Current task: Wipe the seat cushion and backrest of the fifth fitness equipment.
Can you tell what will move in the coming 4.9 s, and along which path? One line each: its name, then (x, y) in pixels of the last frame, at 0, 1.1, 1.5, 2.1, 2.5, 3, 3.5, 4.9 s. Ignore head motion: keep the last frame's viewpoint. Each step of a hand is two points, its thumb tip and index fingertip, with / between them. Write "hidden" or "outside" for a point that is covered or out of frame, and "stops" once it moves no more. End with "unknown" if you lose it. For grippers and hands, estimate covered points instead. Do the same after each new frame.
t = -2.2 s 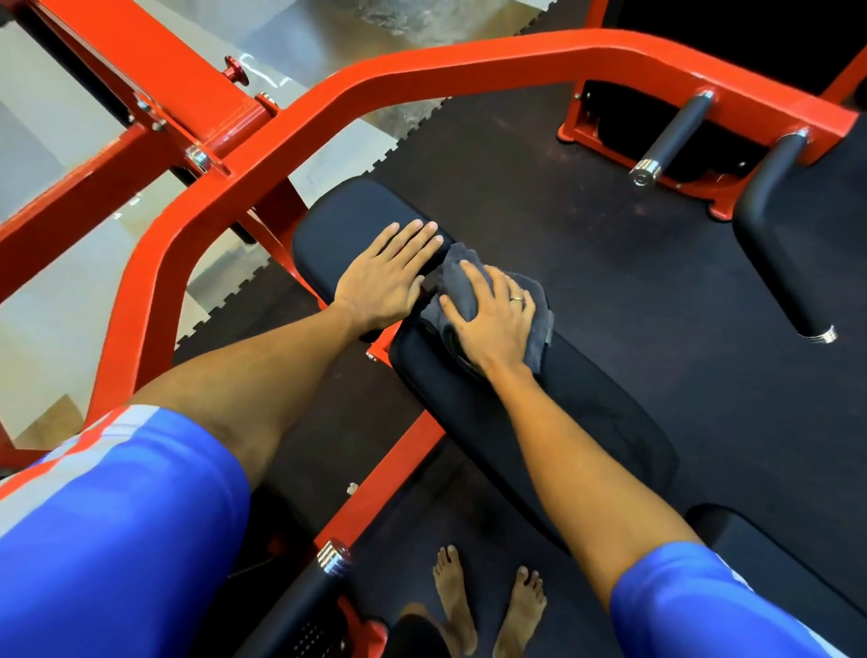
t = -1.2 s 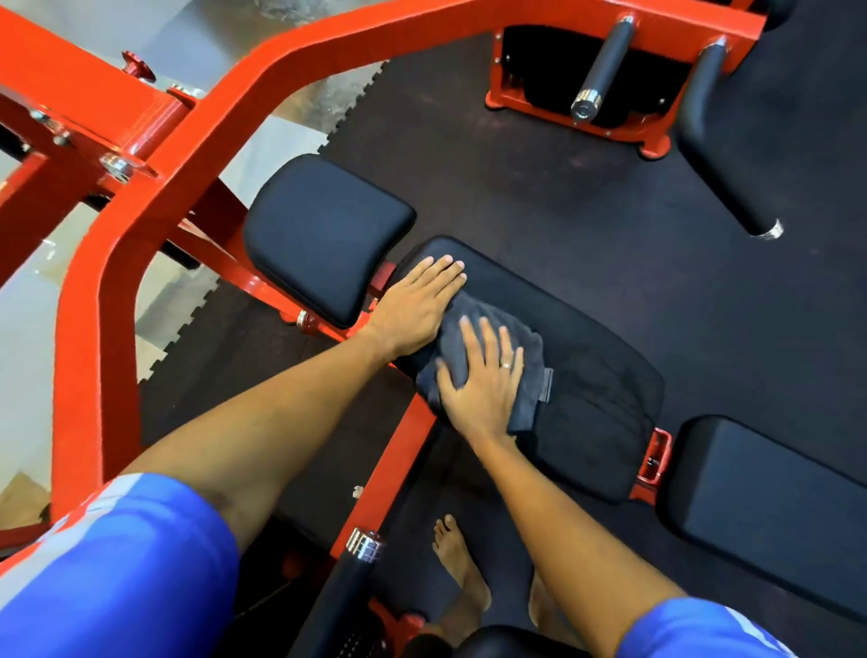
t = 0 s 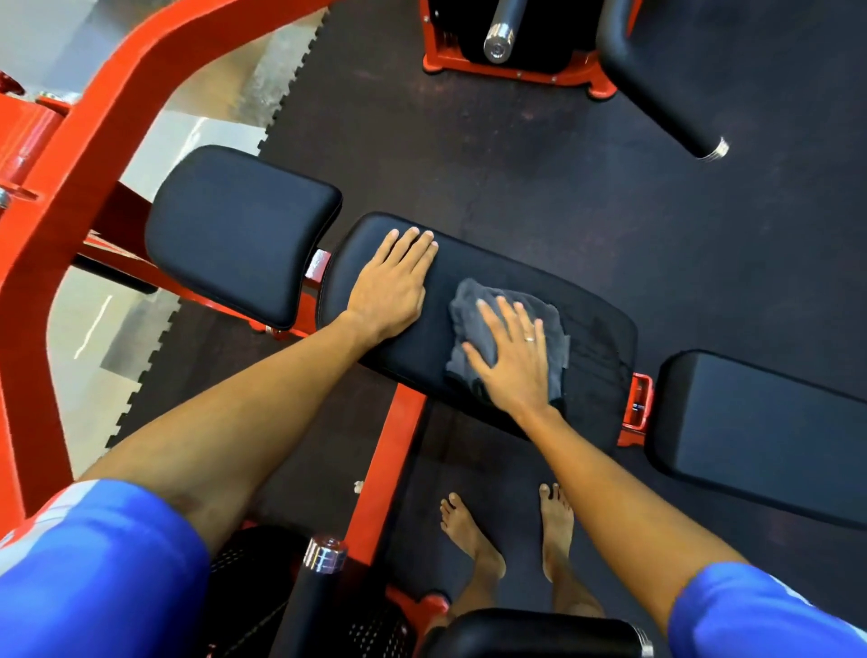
gray cleaning cloth: (508, 342) (579, 333) (542, 369) (554, 403) (612, 430) (625, 390) (625, 348) outside
left hand: (421, 278)/(430, 241) (507, 291)/(504, 251) (508, 292)/(503, 252) (516, 341)/(523, 309) (547, 323)/(560, 293) (564, 324)/(566, 287) (562, 323)/(565, 286) outside/(866, 348)
right hand: (479, 338)/(496, 300) (543, 328)/(564, 300) (500, 363)/(522, 328) (510, 398)/(531, 360) (621, 399)/(640, 404) (635, 349)/(644, 350) (610, 323)/(623, 311) outside

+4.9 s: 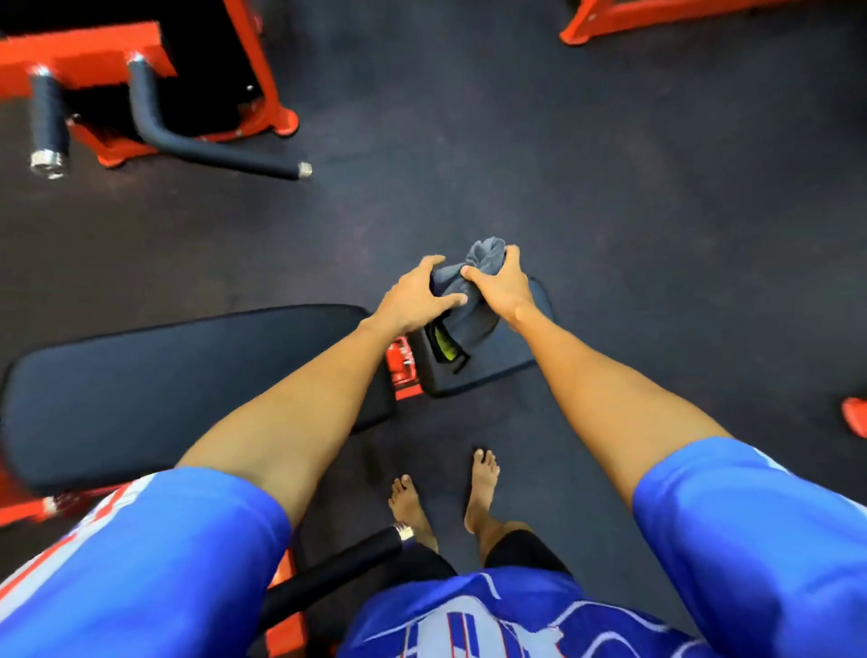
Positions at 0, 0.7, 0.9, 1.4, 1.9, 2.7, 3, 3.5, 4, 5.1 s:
gray cleaning cloth: (466, 298) outside outside outside outside outside outside outside outside outside
left hand: (464, 298)/(441, 261) outside outside outside outside outside outside outside outside outside
right hand: (466, 270)/(492, 263) outside outside outside outside outside outside outside outside outside

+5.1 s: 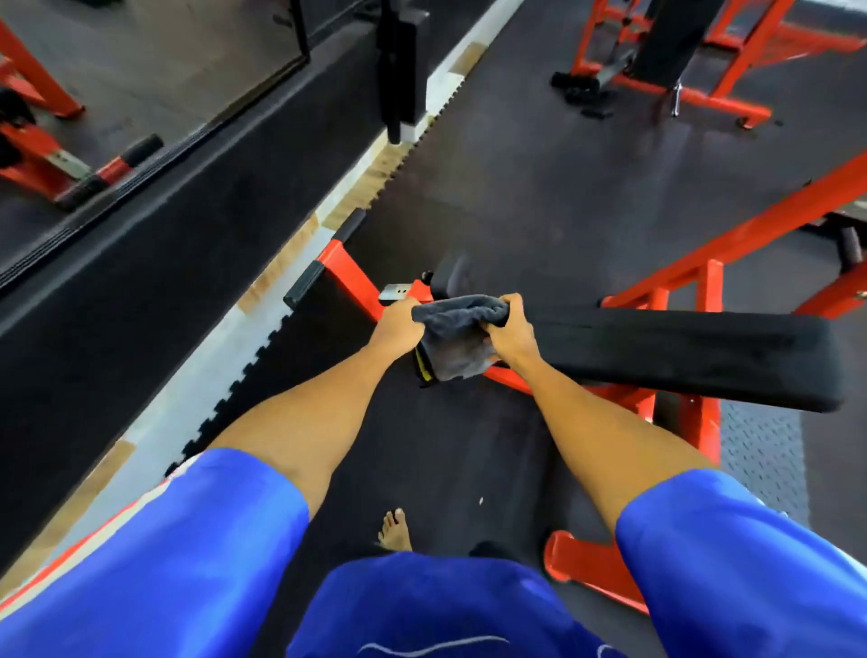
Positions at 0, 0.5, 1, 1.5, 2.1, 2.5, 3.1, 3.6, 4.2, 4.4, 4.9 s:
gray cleaning cloth: (458, 336) (471, 290) (461, 277) (470, 275) (475, 263) (479, 278) (480, 271) (482, 280) (477, 284) (475, 298) (470, 300)
left hand: (414, 322)/(418, 315) (438, 290)/(441, 286) (436, 294)/(435, 291) (448, 260)/(449, 258) (451, 261)/(452, 252) (456, 254)/(458, 249) (454, 255)/(454, 251) (454, 256)/(455, 251) (456, 253)/(456, 251) stops
right hand: (482, 316)/(492, 307) (490, 277)/(495, 271) (473, 265)/(478, 259) (451, 270)/(472, 267) (460, 260)/(468, 254) (477, 256)/(478, 264) (472, 249)/(470, 260) (480, 258)/(478, 270) (473, 267)/(481, 279) (479, 274)/(487, 299) (473, 280)/(474, 296)

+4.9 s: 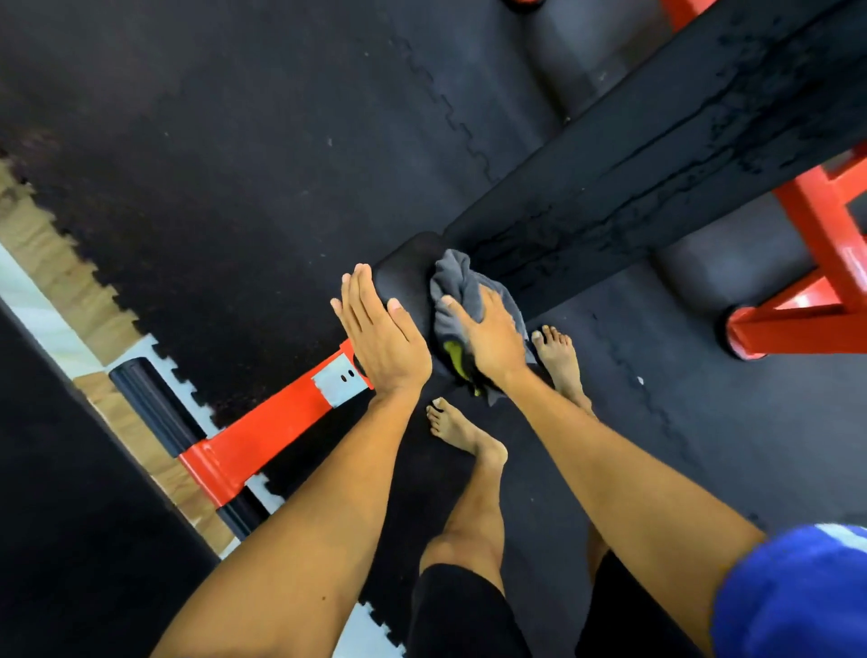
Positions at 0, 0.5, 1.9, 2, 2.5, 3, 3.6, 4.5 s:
gray cleaning cloth: (474, 320) (470, 350) (467, 282) (449, 252) (451, 255) (505, 282) (523, 234) (505, 202)
left hand: (385, 302)/(361, 272) (405, 295)/(387, 259) (436, 280)/(410, 245) (438, 281)/(413, 246) (438, 277)/(413, 240) (435, 281)/(410, 246) (478, 278)/(450, 241) (477, 276)/(448, 236)
right hand: (444, 295)/(455, 291) (501, 323)/(522, 316) (446, 253)/(453, 240) (432, 229)/(438, 218) (434, 232)/(437, 221) (476, 283)/(478, 251) (489, 294)/(465, 273) (471, 259)/(447, 228)

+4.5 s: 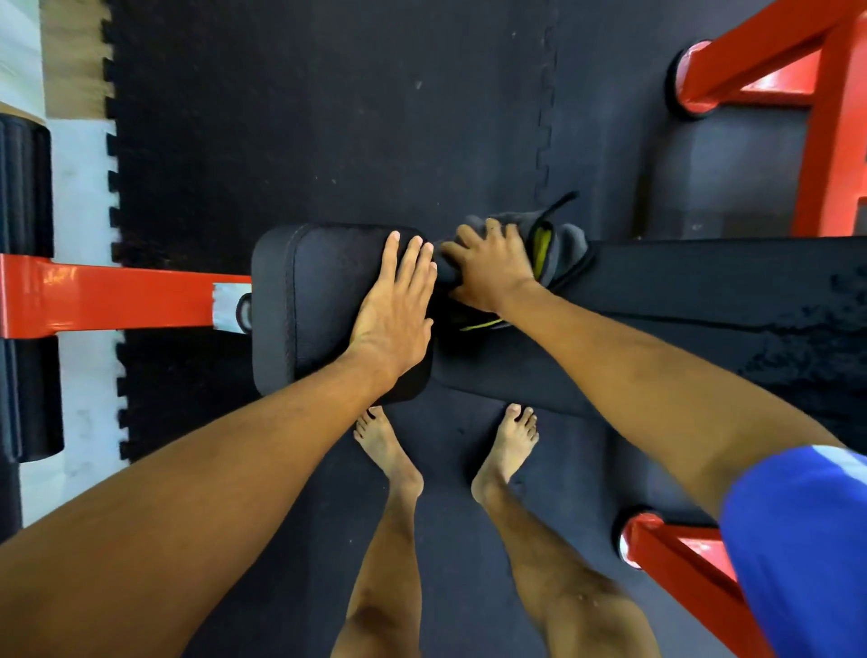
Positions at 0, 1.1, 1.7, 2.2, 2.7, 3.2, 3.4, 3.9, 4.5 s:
gray cleaning cloth: (520, 265) (507, 282) (501, 322) (500, 332) (551, 371) (610, 372) (604, 302) (639, 304) (673, 277)
left hand: (434, 314)/(435, 253) (438, 311)/(438, 251) (438, 316)/(438, 261) (437, 330)/(442, 282) (442, 344)/(444, 302) (453, 341)/(461, 294) (490, 331)/(489, 282) (516, 306)/(502, 271) (539, 272)/(522, 239)
right hand: (448, 292)/(451, 245) (442, 328)/(433, 285) (440, 384)/(436, 344) (438, 381)/(434, 346) (515, 407)/(485, 391) (566, 412)/(533, 377) (551, 331)/(541, 289) (572, 338)/(554, 285) (613, 305)/(616, 239)

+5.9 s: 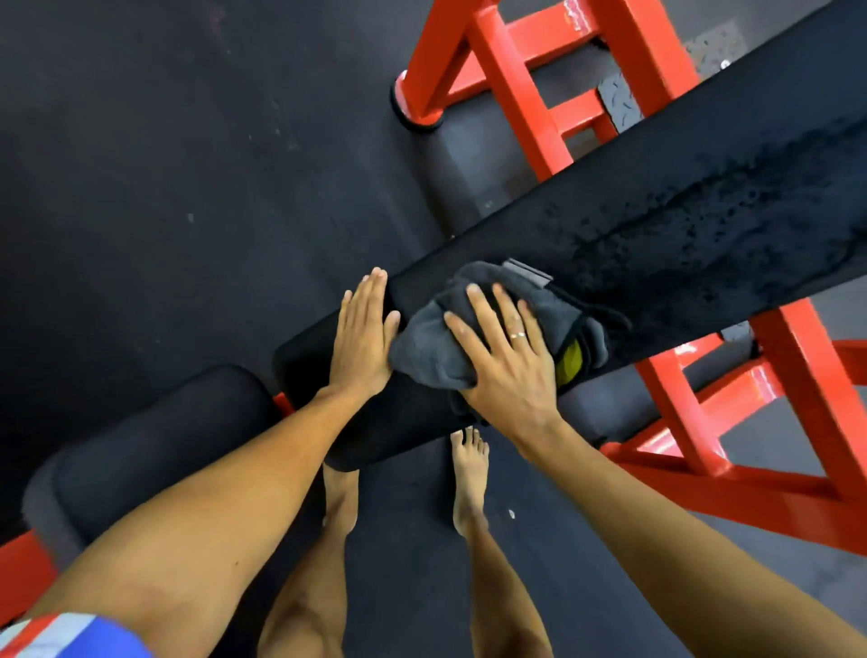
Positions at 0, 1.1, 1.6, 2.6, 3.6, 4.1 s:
gray cleaning cloth: (494, 334) (548, 362) (560, 369) (600, 347) (680, 210) (651, 157)
left hand: (391, 313)/(375, 273) (477, 279)/(484, 234) (505, 271)/(505, 219) (509, 265)/(499, 220) (499, 246)/(472, 215) (500, 251)/(472, 219)
right hand: (472, 352)/(463, 310) (523, 366)/(578, 323) (550, 351)/(624, 365) (573, 357)/(599, 295) (632, 252)/(609, 184) (593, 184)/(581, 125)

